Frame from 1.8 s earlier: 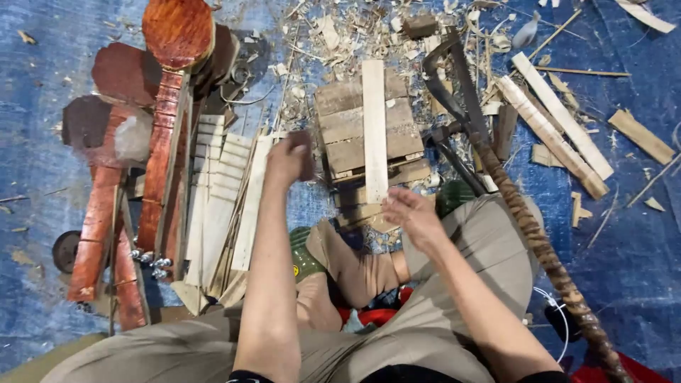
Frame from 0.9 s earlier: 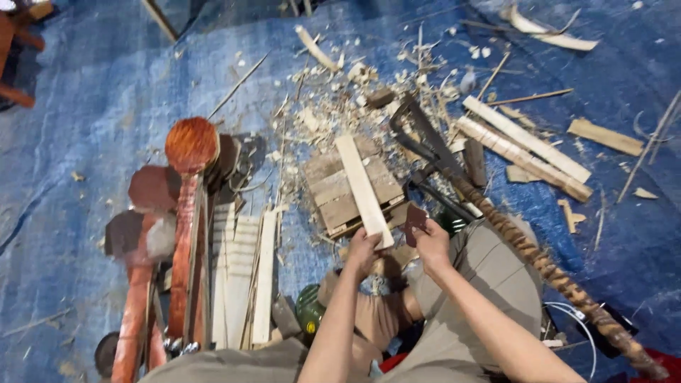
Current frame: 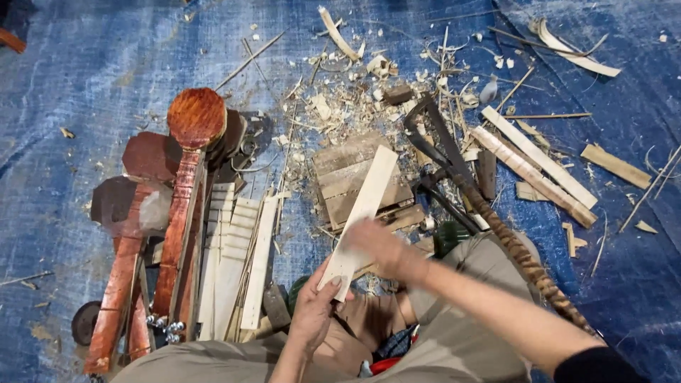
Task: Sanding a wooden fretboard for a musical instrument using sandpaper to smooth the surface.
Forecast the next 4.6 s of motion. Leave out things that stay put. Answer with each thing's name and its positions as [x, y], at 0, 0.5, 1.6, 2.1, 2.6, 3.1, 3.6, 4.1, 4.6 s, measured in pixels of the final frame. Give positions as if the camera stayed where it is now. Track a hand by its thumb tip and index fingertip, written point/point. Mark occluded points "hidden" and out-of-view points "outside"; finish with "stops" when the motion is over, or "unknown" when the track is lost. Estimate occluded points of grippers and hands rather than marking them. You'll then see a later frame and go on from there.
dark red sandpaper piece: [353, 238] [356, 218] [376, 193] [376, 193] [380, 188] [366, 195] [361, 195] [366, 217] [371, 243]
right hand: [357, 248]/[343, 251] [351, 235]/[340, 221] [381, 195]/[369, 195] [374, 194]/[366, 191] [385, 186]/[374, 187] [375, 199]/[366, 194] [366, 188]/[350, 197] [365, 221]/[353, 209] [399, 237]/[396, 226]

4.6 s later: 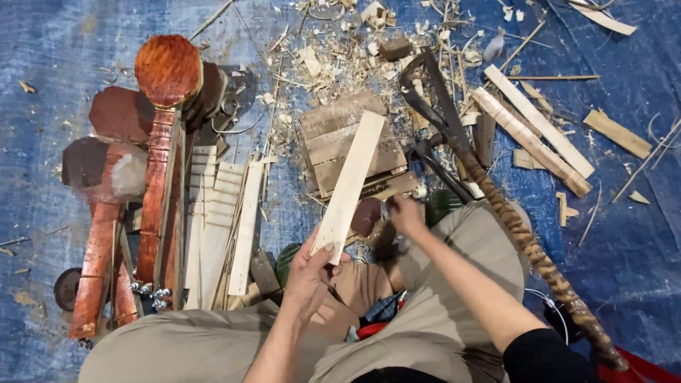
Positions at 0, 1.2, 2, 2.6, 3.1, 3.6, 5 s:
dark red sandpaper piece: [367, 216] [345, 203] [346, 183] [334, 217] [324, 218] [328, 206] [391, 101]
plain pale wooden strip: [349, 187] [351, 193] [342, 203] [339, 204] [339, 196] [337, 191] [356, 180]
left hand: [331, 249]/[327, 221] [328, 248]/[324, 227] [320, 249]/[318, 231] [324, 251]/[320, 233] [323, 247]/[320, 228] [323, 244]/[317, 225] [329, 220]/[333, 206]
right hand: [396, 211]/[394, 200] [342, 227]/[334, 217] [347, 189]/[337, 196] [325, 252]/[320, 225] [319, 252]/[312, 232] [319, 233]/[315, 230] [394, 101]/[383, 84]

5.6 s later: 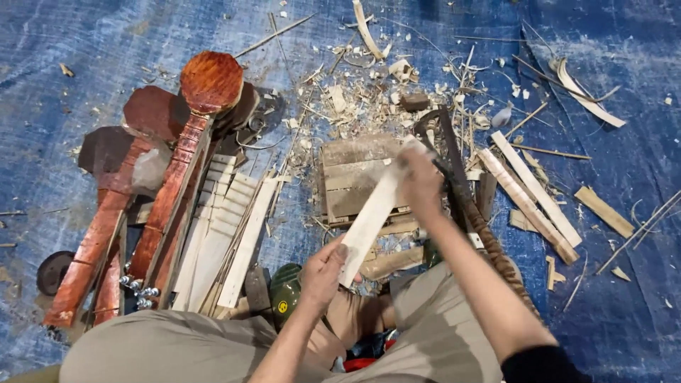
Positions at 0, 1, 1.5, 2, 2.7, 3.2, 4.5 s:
dark red sandpaper piece: [409, 156] [418, 153] [415, 155] [406, 185] [440, 182] [360, 260] [417, 174]
plain pale wooden strip: [376, 212] [377, 210] [373, 209] [406, 191] [409, 193] [380, 206] [389, 241]
left hand: [350, 244]/[351, 236] [342, 241]/[345, 232] [342, 242]/[344, 230] [351, 242]/[358, 226] [364, 255]/[376, 242] [370, 269]/[366, 252] [381, 287]/[379, 259]
right hand: [408, 169]/[394, 154] [424, 154]/[412, 141] [415, 160]/[409, 154] [429, 184]/[426, 174] [425, 189]/[430, 172] [360, 283]/[334, 253] [409, 168]/[403, 163]

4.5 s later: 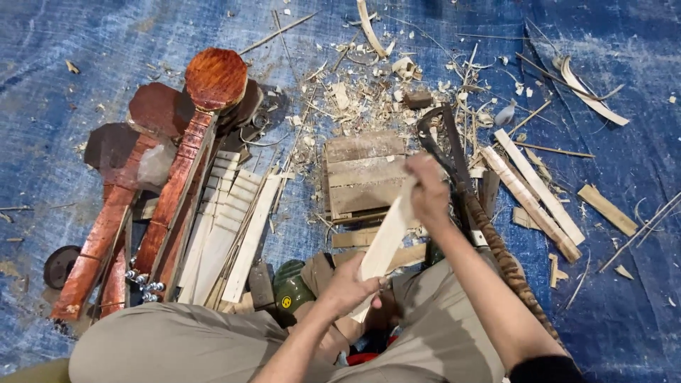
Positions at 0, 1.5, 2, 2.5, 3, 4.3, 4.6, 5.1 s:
dark red sandpaper piece: [415, 172] [356, 236] [352, 242] [358, 239] [367, 213] [405, 242] [409, 200] [387, 204]
plain pale wooden strip: [388, 239] [368, 218] [370, 220] [370, 224] [370, 220] [334, 222] [345, 224] [347, 226]
left hand: [381, 285]/[379, 258] [376, 269]/[360, 247] [370, 267]/[353, 266] [369, 268]/[351, 254] [363, 256]/[358, 254] [337, 219]/[333, 219] [336, 215]/[348, 233] [331, 227]/[343, 227]
right hand: [408, 167]/[402, 162] [344, 261]/[342, 260] [332, 261]/[352, 267] [358, 258]/[341, 245] [355, 230]/[350, 225] [409, 255]/[399, 245] [402, 208]/[414, 193] [387, 215]/[372, 207]

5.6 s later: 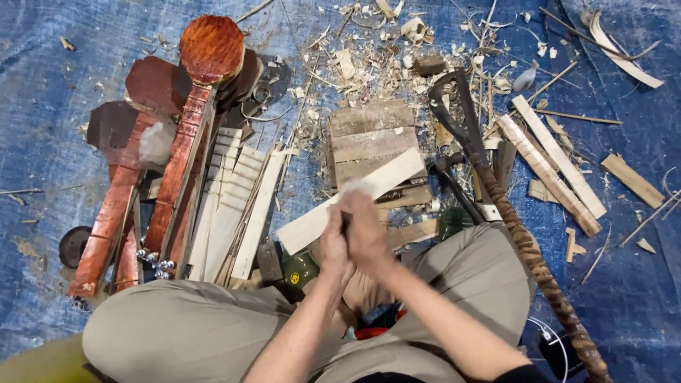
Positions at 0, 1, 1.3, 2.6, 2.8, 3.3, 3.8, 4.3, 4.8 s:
dark red sandpaper piece: [355, 195] [350, 201] [448, 177] [420, 189] [434, 194] [418, 216] [423, 225] stops
plain pale wooden strip: [351, 200] [339, 207] [358, 205] [351, 202] [323, 206] [51, 218] [267, 264] stops
pale tapered fretboard with frets: [234, 211] [234, 211] [234, 211] [234, 211] [234, 211] [234, 211] [234, 211] [222, 204] [239, 195]
left hand: [334, 209]/[345, 207] [323, 212]/[337, 208] [340, 214]/[341, 209] [328, 202]/[324, 191] [289, 228]/[271, 202] [71, 258]/[85, 255] [259, 251]/[260, 252] [208, 274]/[206, 274] [210, 264]/[200, 264]
right hand: [342, 206]/[331, 202] [355, 214]/[344, 206] [441, 178]/[444, 172] [426, 191]/[436, 191] [443, 189]/[449, 192] [422, 206]/[428, 208] [430, 219]/[432, 213] [422, 217]/[425, 215] [421, 222]/[424, 218]

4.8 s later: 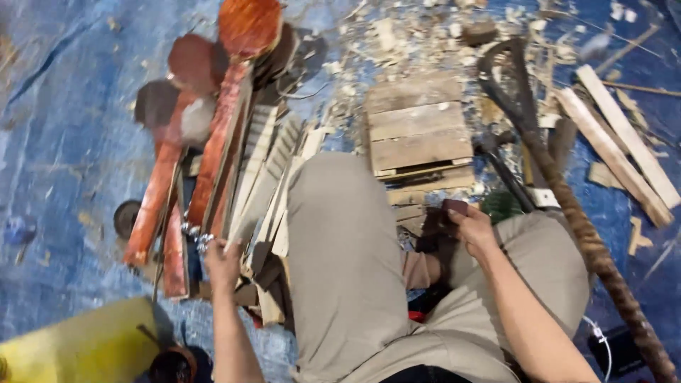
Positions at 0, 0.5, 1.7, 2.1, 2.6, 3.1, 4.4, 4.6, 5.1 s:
dark red sandpaper piece: [455, 210] [467, 203] [464, 206] [421, 164] [420, 158] [419, 160] [433, 149] [402, 168] [403, 162]
pale tapered fretboard with frets: [264, 179] [191, 36] [390, 126] [380, 126] [369, 118] [364, 120] [324, 115] [323, 120] [314, 118]
left hand: [238, 244]/[229, 244] [197, 162]/[190, 137] [304, 107]/[405, 80] [317, 123]/[378, 77] [316, 139]/[393, 85] [321, 148]/[396, 93] [278, 144]/[351, 83] [266, 147]/[342, 79] [249, 145]/[313, 75]
right hand: [451, 210]/[455, 207] [470, 204]/[468, 198] [443, 214]/[446, 197] [415, 203]/[397, 180] [413, 186]/[396, 164] [412, 186]/[394, 166] [426, 175]/[421, 147] [389, 194]/[370, 168] [394, 190]/[376, 159]

